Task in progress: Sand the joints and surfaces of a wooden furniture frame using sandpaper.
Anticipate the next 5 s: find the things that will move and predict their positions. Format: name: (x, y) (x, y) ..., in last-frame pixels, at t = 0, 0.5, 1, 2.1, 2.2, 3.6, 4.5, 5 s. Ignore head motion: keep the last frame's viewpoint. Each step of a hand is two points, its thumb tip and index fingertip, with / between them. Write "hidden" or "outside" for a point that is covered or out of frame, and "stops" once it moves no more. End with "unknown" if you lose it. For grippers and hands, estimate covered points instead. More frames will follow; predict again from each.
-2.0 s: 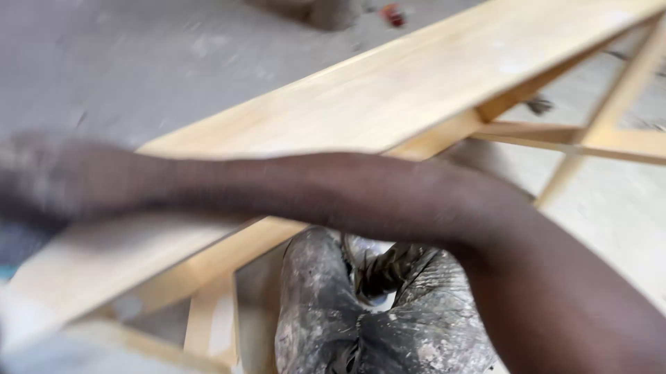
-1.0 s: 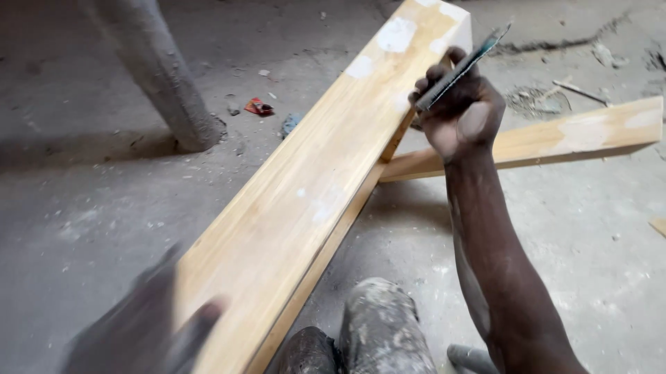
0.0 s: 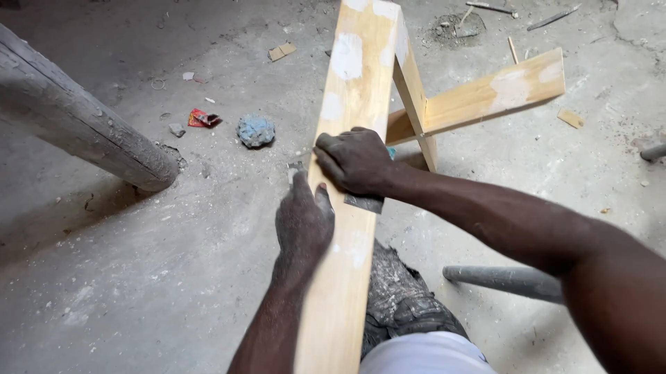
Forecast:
folded grey sandpaper with teal backing: (366, 191) (379, 135) (395, 73) (385, 123) (387, 91) (384, 175) (379, 94) (407, 146)
left hand: (324, 191)/(303, 178) (324, 189)/(302, 171) (331, 193)/(310, 182) (312, 105)/(319, 127) (311, 105)/(318, 129) (290, 102)/(315, 125) (377, 120)/(368, 80) (407, 182)/(401, 147)
right hand: (317, 156)/(324, 157) (336, 99)/(339, 93) (359, 25)/(362, 22) (342, 86)/(350, 94) (352, 42)/(357, 46) (335, 160)/(337, 152) (381, 59)/(380, 53) (391, 6)/(397, 8)

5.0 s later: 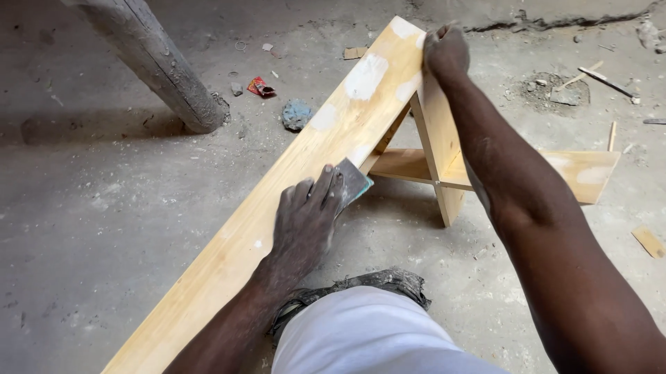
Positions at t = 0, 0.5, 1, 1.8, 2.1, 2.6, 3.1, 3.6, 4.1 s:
folded grey sandpaper with teal backing: (349, 185) (388, 149) (393, 129) (372, 142) (372, 142) (348, 193) (349, 191) (356, 185) (350, 189)
left hand: (336, 219)/(338, 183) (369, 185)/(384, 146) (385, 163)/(398, 119) (368, 183)/(373, 129) (369, 196)/(371, 130) (333, 226)/(350, 179) (334, 222)/(347, 175) (347, 216)/(353, 168) (345, 223)/(348, 174)
right hand: (428, 33)/(437, 37) (442, 27)/(438, 47) (447, 26)/(432, 55) (440, 24)/(421, 49) (446, 30)/(427, 58) (445, 39)/(435, 67) (446, 35)/(435, 61) (445, 37)/(440, 58) (446, 32)/(441, 52)

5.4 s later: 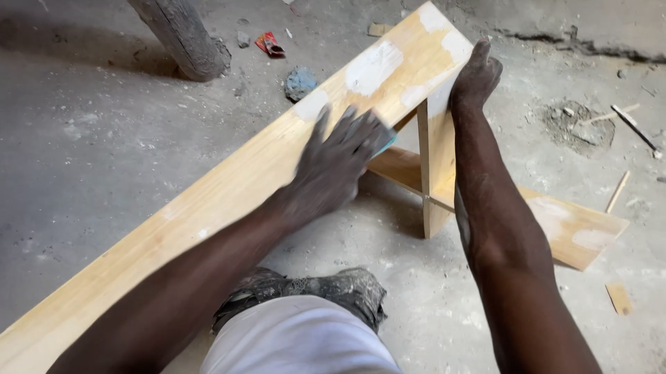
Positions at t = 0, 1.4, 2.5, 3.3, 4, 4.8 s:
folded grey sandpaper with teal backing: (377, 139) (318, 180) (348, 105) (316, 90) (391, 25) (313, 75)
left hand: (358, 169)/(380, 123) (306, 216)/(315, 174) (367, 174)/(350, 92) (340, 155)/(314, 86) (403, 17)/(390, 16) (301, 128)/(278, 57)
right hand: (487, 37)/(474, 59) (485, 35)/(467, 68) (489, 33)/(468, 65) (482, 25)/(460, 62) (463, 35)/(461, 50) (323, 47)/(337, 46)

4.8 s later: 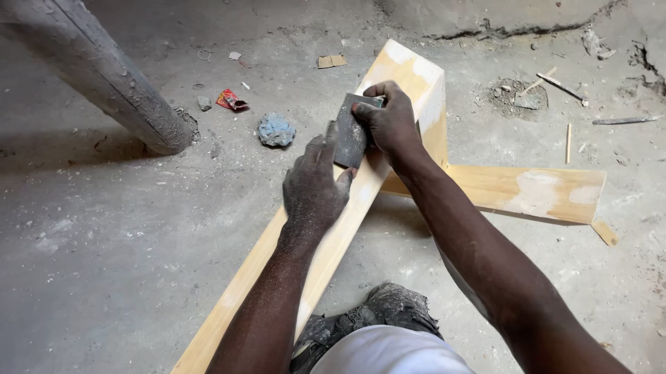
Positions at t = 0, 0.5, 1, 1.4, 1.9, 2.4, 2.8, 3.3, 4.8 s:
folded grey sandpaper with teal backing: (354, 129) (335, 158) (338, 143) (354, 115) (376, 90) (383, 91) (353, 133) (338, 158) (340, 152)
left hand: (353, 176)/(325, 122) (322, 148)/(325, 151) (326, 148)/(320, 140) (310, 201)/(290, 206) (310, 205)/(286, 207) (307, 203)/(289, 203) (302, 204)/(286, 202) (302, 204)/(289, 205) (297, 199)/(287, 203)
right hand: (357, 104)/(365, 98) (318, 127)/(321, 123) (313, 100)/(325, 116) (303, 101)/(327, 109) (337, 56)/(360, 74) (348, 57)/(361, 58) (303, 100)/(317, 65) (284, 138)/(295, 97) (266, 146)/(283, 103)

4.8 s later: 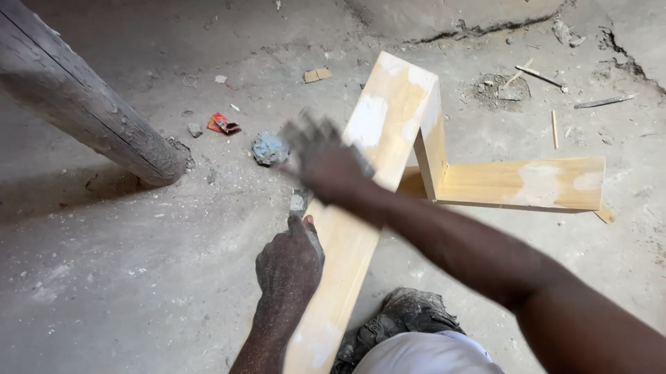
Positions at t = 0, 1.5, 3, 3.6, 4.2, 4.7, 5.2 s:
folded grey sandpaper with teal backing: (349, 171) (368, 116) (376, 104) (381, 111) (370, 137) (379, 116) (381, 109)
right hand: (272, 173)/(285, 127) (318, 89)/(338, 69) (343, 65)/(363, 41) (339, 81)/(357, 53) (315, 112)/(338, 85) (326, 85)/(355, 59) (334, 82)/(358, 55)

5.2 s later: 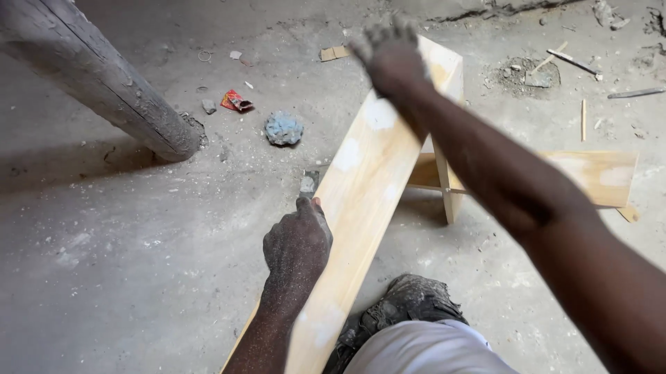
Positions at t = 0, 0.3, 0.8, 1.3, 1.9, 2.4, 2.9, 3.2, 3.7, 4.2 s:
folded grey sandpaper with teal backing: (393, 85) (348, 170) (352, 177) (355, 176) (359, 176) (369, 169) (363, 160) (387, 88) (380, 99) (376, 119)
right hand: (346, 56)/(372, 27) (292, 144)/(310, 104) (293, 155)/(304, 119) (284, 172)/(290, 136) (294, 164)/(300, 132) (287, 171)/(295, 132) (283, 165)/(297, 125) (350, 49)/(374, 27) (337, 64)/(360, 43) (331, 88)/(349, 62)

